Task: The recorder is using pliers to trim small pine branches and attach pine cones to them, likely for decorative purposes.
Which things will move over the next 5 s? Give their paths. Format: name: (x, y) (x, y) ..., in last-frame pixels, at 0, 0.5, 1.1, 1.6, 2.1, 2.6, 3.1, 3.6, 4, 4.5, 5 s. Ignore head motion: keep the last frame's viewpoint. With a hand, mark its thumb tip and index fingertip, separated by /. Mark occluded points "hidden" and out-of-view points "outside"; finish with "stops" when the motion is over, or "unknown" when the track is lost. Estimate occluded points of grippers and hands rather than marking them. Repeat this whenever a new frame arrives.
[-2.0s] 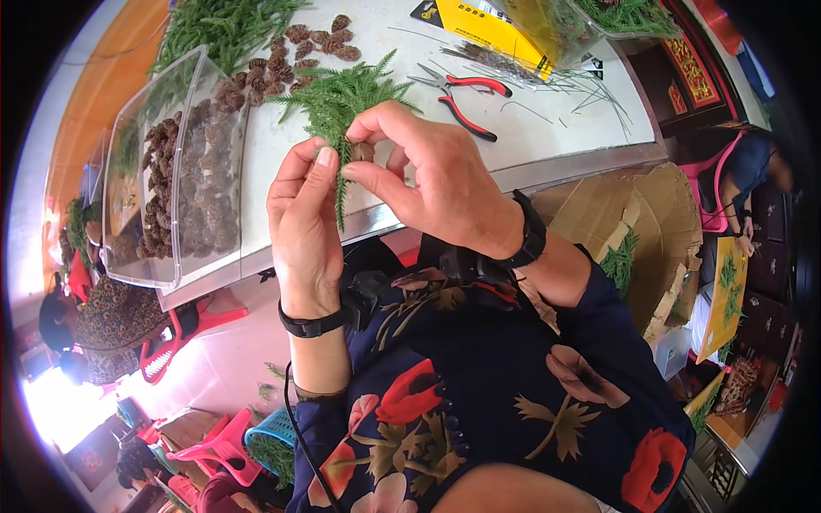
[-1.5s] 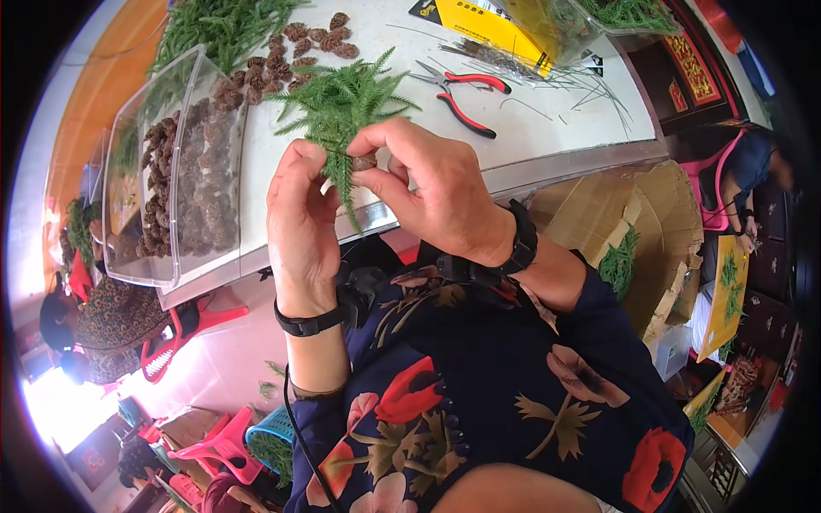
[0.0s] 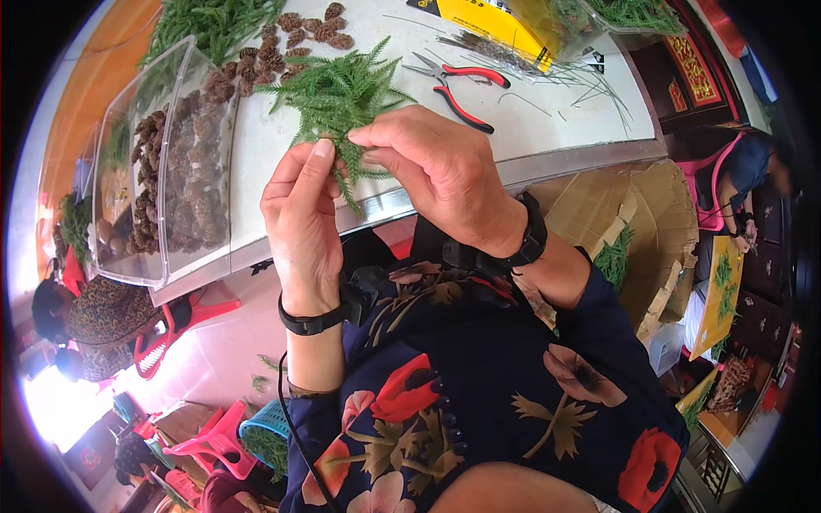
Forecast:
red and black needle-nose pliers: (454, 85) (454, 85) (454, 85) (454, 85) (454, 85) (454, 85) (454, 85) (454, 85) (454, 85) (455, 83) (462, 67)
green pine sprig with wired pine cone: (346, 156) (345, 153) (357, 156) (372, 174) (375, 191) (390, 201) (389, 193) (389, 186) (379, 166) (379, 174) (365, 181)
left hand: (319, 146)/(329, 141) (348, 152)/(336, 156) (353, 157)/(345, 147) (352, 159)/(359, 157) (359, 167)/(368, 170) (380, 176)/(390, 176) (374, 170)/(387, 165) (376, 175)/(383, 174) (384, 168)/(372, 160) (366, 165)/(362, 154) (335, 170)/(344, 151)
right hand: (382, 154)/(368, 134) (369, 165)/(381, 114) (376, 138)/(378, 134) (382, 141)/(380, 136) (385, 155)/(385, 148) (402, 170)/(393, 158) (408, 162)/(396, 151) (405, 167)/(397, 154) (402, 150)/(406, 143) (474, 122)/(484, 80) (484, 94)/(472, 67)

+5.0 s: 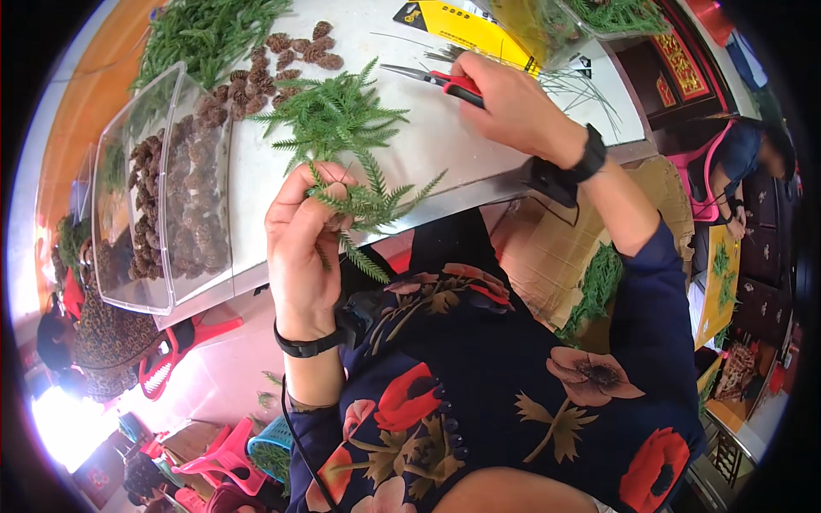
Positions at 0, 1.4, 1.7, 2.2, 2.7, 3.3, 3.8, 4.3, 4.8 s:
red and black needle-nose pliers: (449, 83) (397, 173) (396, 162) (397, 168) (412, 160) (411, 152) (415, 166) (405, 160) (421, 170)
green pine sprig with wired pine cone: (361, 205) (331, 200) (344, 209) (347, 215) (365, 237) (355, 214) (362, 242) (350, 205) (342, 198)
left hand: (330, 196)/(338, 177) (326, 189)/(319, 182) (322, 191)/(318, 183) (326, 196)/(338, 178) (334, 197)/(347, 179) (326, 190)/(339, 173) (331, 201)/(352, 189) (348, 192)/(347, 179) (336, 185)/(336, 173)
right hand: (472, 107)/(459, 81) (417, 201)/(421, 171) (417, 180)/(410, 145) (430, 190)/(415, 157) (428, 164)/(405, 131) (431, 180)/(423, 153) (429, 165)/(408, 138) (430, 182)/(428, 156) (433, 199)/(448, 177)

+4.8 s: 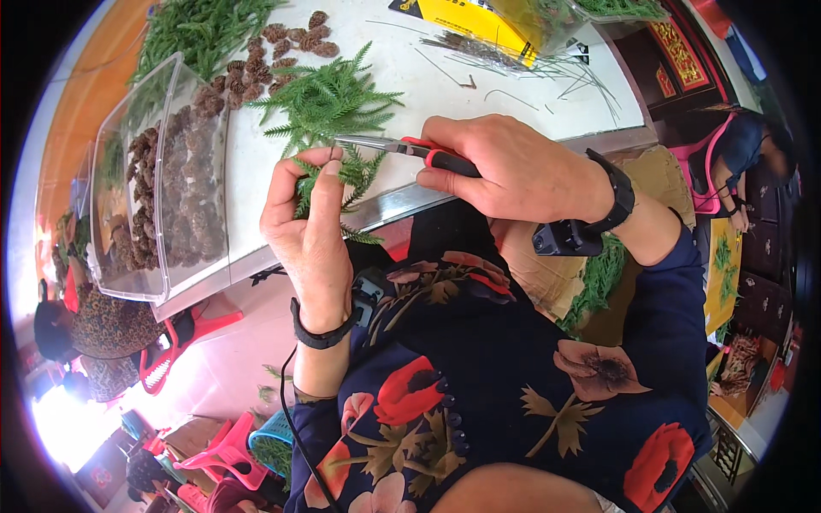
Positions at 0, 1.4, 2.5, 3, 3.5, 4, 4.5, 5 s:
red and black needle-nose pliers: (416, 150) (394, 148) (398, 134) (402, 146) (403, 149) (400, 148) (402, 155) (405, 165)
green pine sprig with wired pine cone: (336, 180) (332, 176) (320, 169) (342, 174) (332, 174) (333, 173) (337, 179) (343, 180)
left hand: (331, 166)/(331, 155) (317, 164)/(318, 149) (322, 170)/(314, 145) (330, 177)/(336, 145) (319, 174)/(323, 144) (320, 176)/(326, 146) (327, 179)/(334, 149) (335, 180)/(339, 152)
right hand: (428, 180)/(444, 158) (412, 171)/(430, 149) (428, 163)/(424, 135) (427, 176)/(416, 145) (427, 182)/(411, 150) (423, 186)/(403, 148) (427, 191)/(411, 153) (437, 196)/(443, 165)

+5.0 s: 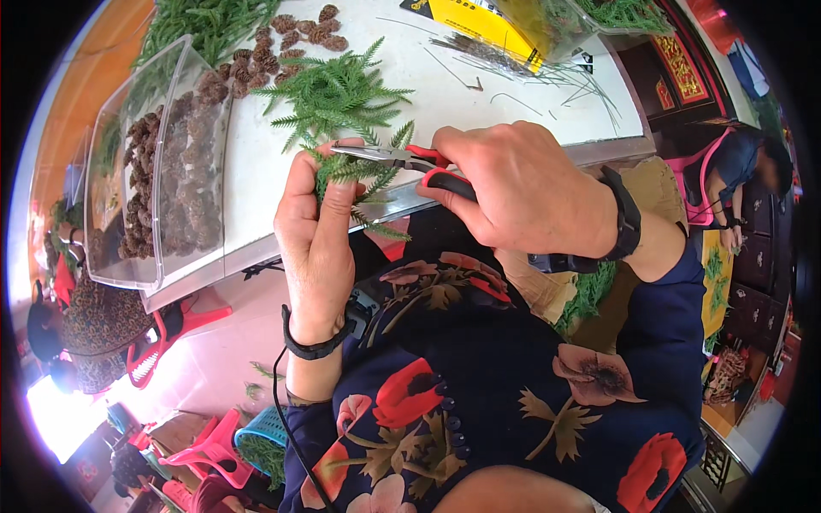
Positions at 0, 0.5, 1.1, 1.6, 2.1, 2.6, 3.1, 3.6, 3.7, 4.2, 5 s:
red and black needle-nose pliers: (413, 160) (409, 153) (408, 173) (389, 192) (399, 186) (425, 175) (469, 141) hidden hidden outside (455, 100)
green pine sprig with wired pine cone: (351, 172) (334, 165) (331, 180) (315, 205) (347, 218) (390, 212) (408, 162) hidden hidden outside hidden
left hand: (344, 170)/(349, 142) (345, 170)/(329, 152) (344, 187)/(318, 162) (325, 209)/(291, 187) (337, 216)/(325, 184) (354, 206)/(375, 189) (382, 180)/(361, 137) (312, 166)/(298, 150) (311, 169)/(300, 153) (313, 173)/(310, 162) (319, 169)/(315, 158)
right hand: (445, 193)/(451, 163) (431, 185)/(436, 152) (426, 199)/(437, 170) (406, 222)/(422, 193) (414, 219)/(420, 184) (450, 196)/(438, 164) (485, 166)/(487, 142) outside outside outside (457, 127)/(471, 93)

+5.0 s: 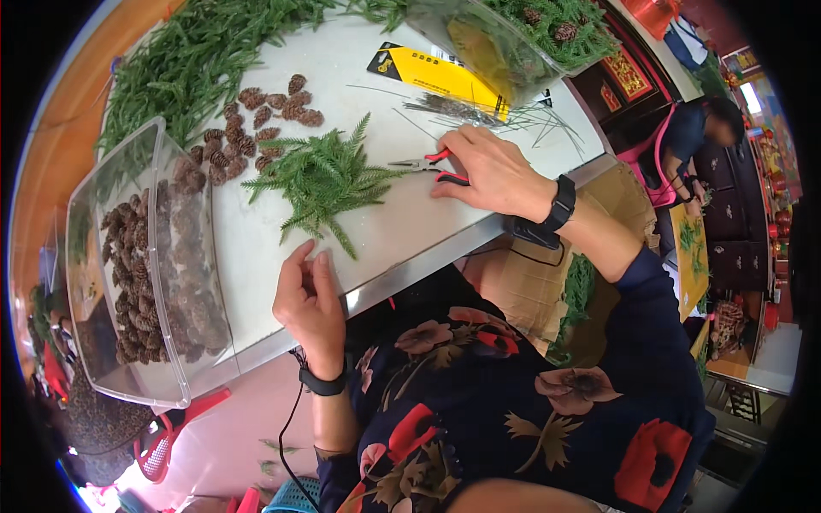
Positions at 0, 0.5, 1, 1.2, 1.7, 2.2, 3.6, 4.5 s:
small brown pine cone: (310, 118) (310, 118) (303, 122) (290, 116) (293, 110) (262, 126) hidden (291, 115)
thin green wire piece: hidden hidden hidden hidden hidden (427, 82) (387, 93) (319, 100)
left hand: (318, 257)/(310, 246) (272, 251)/(267, 240) (300, 126)/(305, 112) (287, 124)/(291, 116) (283, 107)/(282, 95) (236, 118)/(256, 101) (193, 96)/(235, 69) (296, 117)/(292, 94)
right hand: (441, 191)/(447, 154) (428, 137)/(434, 123) (419, 103)/(420, 105) (424, 102)/(421, 103) (426, 100)/(422, 101) (433, 72)/(433, 72) (379, 64)/(378, 73) (353, 100)/(342, 96)

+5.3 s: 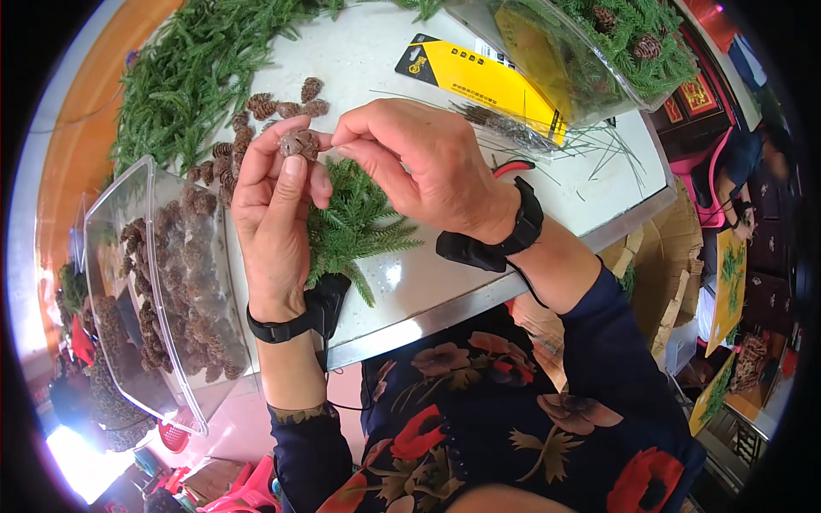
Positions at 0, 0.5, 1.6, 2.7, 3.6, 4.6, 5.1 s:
small brown pine cone: (299, 145) (302, 144) (301, 149) (319, 159) (297, 171) (305, 175) (313, 168)
thin green wire piece: (328, 146) (329, 142) (326, 152) (337, 159) (315, 173) (326, 165) (332, 158)
left hand: (296, 153)/(300, 119) (296, 152)/(304, 118) (318, 160)/(292, 136) (293, 160)/(310, 135) (254, 163)/(291, 140) (270, 164)/(306, 141) (286, 158)/(317, 134)
right hand: (352, 144)/(348, 135) (353, 140)/(348, 134) (351, 150)/(346, 141) (347, 154)/(347, 147) (332, 183)/(334, 176) (344, 158)/(342, 149) (347, 148)/(337, 145)

